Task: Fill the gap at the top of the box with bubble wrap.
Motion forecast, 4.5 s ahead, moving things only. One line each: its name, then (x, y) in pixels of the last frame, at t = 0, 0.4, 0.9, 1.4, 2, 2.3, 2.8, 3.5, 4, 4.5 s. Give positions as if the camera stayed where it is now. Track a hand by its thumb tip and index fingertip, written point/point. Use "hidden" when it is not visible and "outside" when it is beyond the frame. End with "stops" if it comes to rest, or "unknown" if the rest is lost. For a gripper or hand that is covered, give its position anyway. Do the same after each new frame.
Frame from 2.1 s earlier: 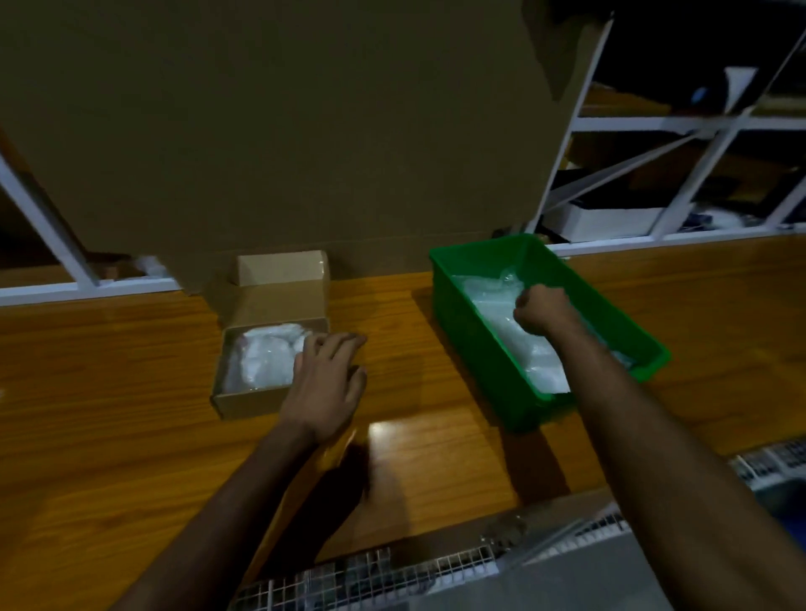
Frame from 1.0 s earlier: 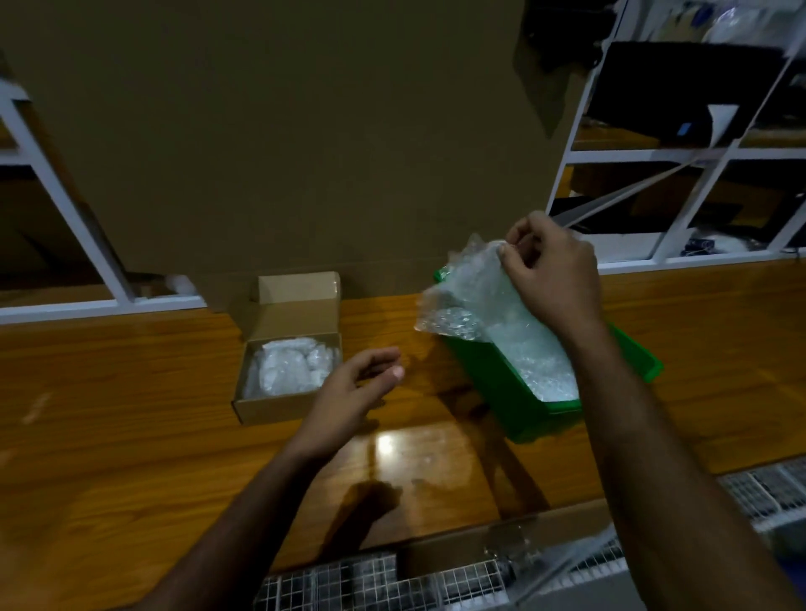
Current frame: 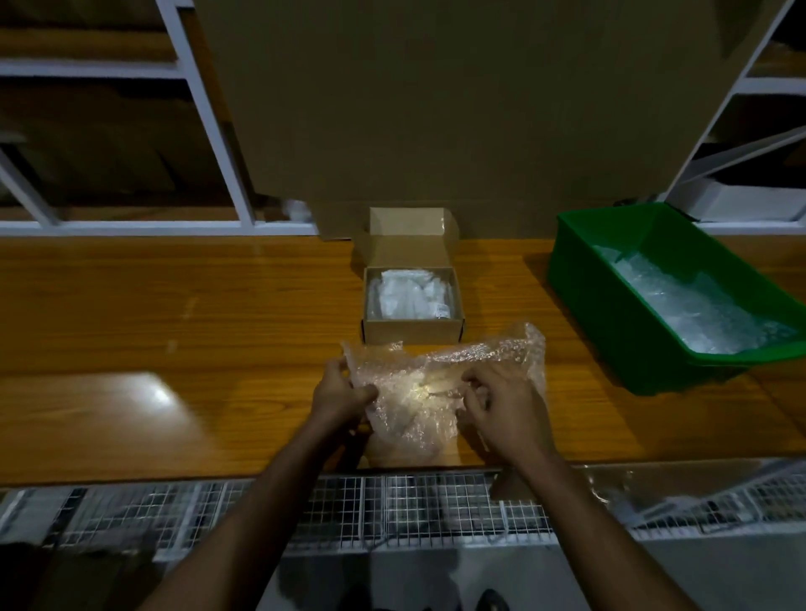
clear bubble wrap sheet: (438, 393) (421, 398) (431, 414) (464, 402) (486, 382) (500, 402) (498, 405) (489, 387) (474, 378) (482, 371)
left hand: (376, 390)/(351, 361) (343, 382)/(318, 339) (348, 405)/(342, 355) (364, 380)/(336, 342) (431, 371)/(428, 361) (461, 405)/(463, 376) (471, 492)/(480, 411) (456, 391)/(465, 395) (436, 368)/(425, 349) (491, 413)/(481, 384)
right hand: (469, 387)/(465, 377) (490, 377)/(492, 370) (443, 388)/(443, 359) (333, 478)/(368, 394) (541, 404)/(545, 400) (544, 413)/(563, 404) (529, 480)/(525, 414) (533, 401)/(529, 385) (506, 374)/(518, 334) (515, 380)/(497, 360)

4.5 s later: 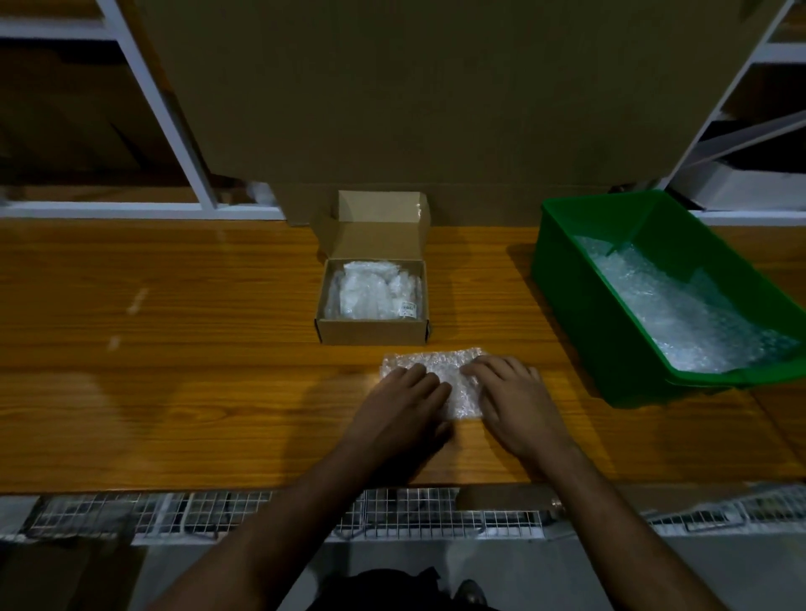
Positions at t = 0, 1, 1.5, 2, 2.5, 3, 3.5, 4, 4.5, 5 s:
clear bubble wrap sheet: (446, 378) (405, 380) (420, 397) (412, 393) (407, 396) (363, 379) (342, 293) (332, 288) stops
left hand: (451, 427)/(443, 392) (372, 384)/(379, 373) (360, 382)/(371, 380) (372, 393)/(366, 358) (366, 404)/(374, 387) (339, 390)/(333, 357) (322, 306)/(316, 295) (331, 309)/(324, 291) (350, 312)/(336, 309) (359, 323)/(340, 323)
right hand: (481, 389)/(464, 366) (425, 385)/(416, 370) (430, 382)/(414, 376) (454, 354)/(427, 346) (419, 403)/(407, 389) (367, 372)/(391, 371) (358, 278)/(345, 273) (337, 271)/(327, 272) (348, 279)/(325, 282) (361, 274)/(327, 266)

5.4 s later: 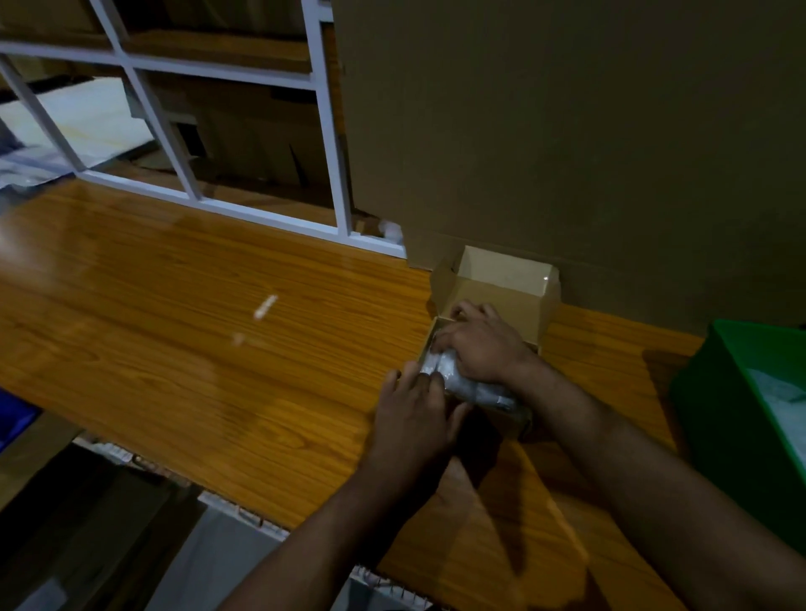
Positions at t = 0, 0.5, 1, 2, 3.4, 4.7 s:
clear bubble wrap sheet: hidden hidden outside outside (458, 588) (570, 594)
left hand: (464, 405)/(434, 392) (455, 409)/(432, 386) (531, 479)/(544, 426) (694, 583)/(671, 510) (449, 481)/(455, 440) (478, 571)/(473, 491)
right hand: (456, 357)/(431, 348) (456, 356)/(428, 341) (734, 411)/(737, 356) outside (621, 553)/(652, 553) (733, 584)/(755, 562)

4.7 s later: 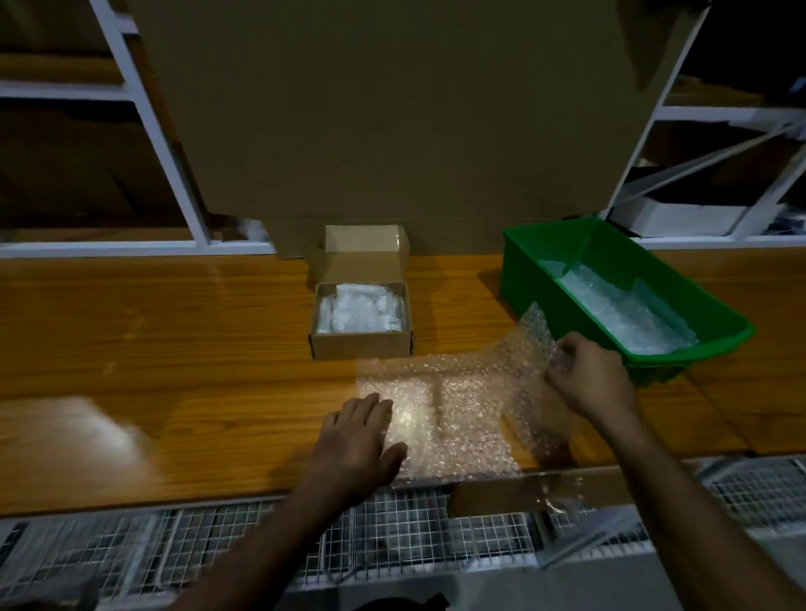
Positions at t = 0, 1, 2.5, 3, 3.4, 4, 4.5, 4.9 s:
clear bubble wrap sheet: (463, 409) (405, 416) (461, 406) (439, 387) (435, 367) (411, 397) (414, 403) (405, 379)
left hand: (405, 439)/(387, 395) (353, 416)/(355, 394) (421, 408)/(424, 413) (403, 381)/(391, 358) (370, 352)/(360, 309) (370, 379)/(346, 329) (411, 390)/(414, 378) (395, 366)/(397, 360)
right hand: (547, 365)/(554, 349) (387, 389)/(384, 398) (496, 376)/(478, 350) (482, 370)/(474, 361) (480, 348)/(478, 349) (453, 371)/(466, 363) (439, 353)/(435, 322) (416, 387)/(410, 374)

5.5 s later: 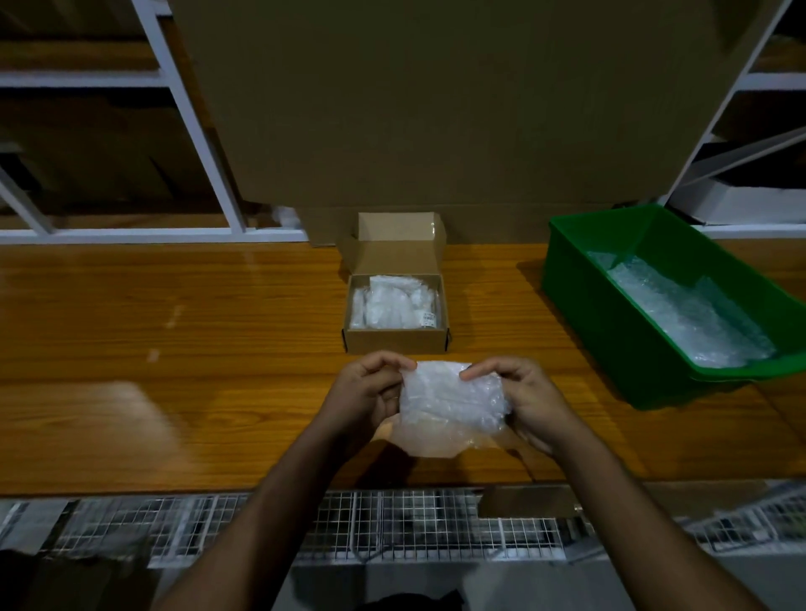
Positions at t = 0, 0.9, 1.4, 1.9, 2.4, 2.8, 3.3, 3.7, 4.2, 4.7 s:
clear bubble wrap sheet: (451, 397) (400, 404) (433, 342) (443, 270) (435, 288) (433, 287) (433, 298) (434, 304) stops
left hand: (401, 375)/(413, 374) (368, 393)/(374, 388) (414, 356)/(415, 345) (439, 329)/(436, 318) (422, 338)/(422, 322) (424, 340)/(420, 315) (426, 339)/(425, 318) (440, 342)/(432, 327) (442, 351)/(433, 323) (416, 386)/(410, 341)
right hand: (473, 383)/(466, 384) (420, 405)/(407, 397) (432, 344)/(436, 324) (448, 275)/(435, 255) (458, 324)/(435, 309) (445, 336)/(424, 312) (444, 278)/(433, 275) (435, 273)/(434, 277) (437, 281)/(440, 277) (447, 285)/(438, 276)

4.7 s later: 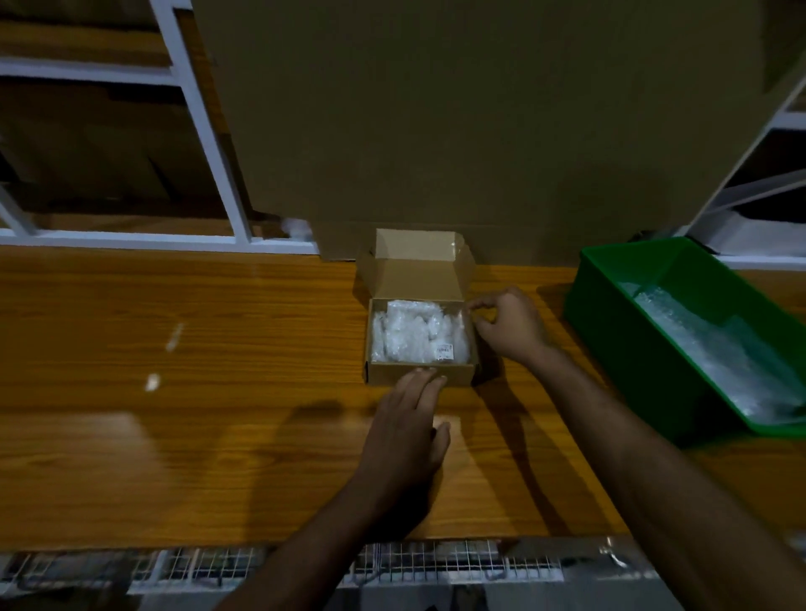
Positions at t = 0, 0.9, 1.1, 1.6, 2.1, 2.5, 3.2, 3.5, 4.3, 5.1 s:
clear bubble wrap sheet: (712, 353) (689, 363) (668, 362) (723, 327) (691, 296) (540, 394) (480, 442) (471, 463) (478, 486) (480, 437)
left hand: (447, 428)/(441, 379) (610, 382)/(606, 333) (610, 387)/(605, 341) (614, 377)/(607, 332) (621, 312)/(548, 264) (476, 380)/(475, 394) (397, 431)/(410, 433) (371, 437)/(400, 446) (484, 478)/(480, 437) (445, 429)/(446, 414)
right hand: (478, 318)/(468, 306) (702, 349)/(695, 327) (678, 357)/(675, 332) (733, 263)/(737, 260) (760, 263)/(780, 255) (613, 400)/(617, 341) (557, 436)/(549, 440) (569, 439)/(549, 458) (522, 424)/(519, 416) (507, 435)/(497, 404)

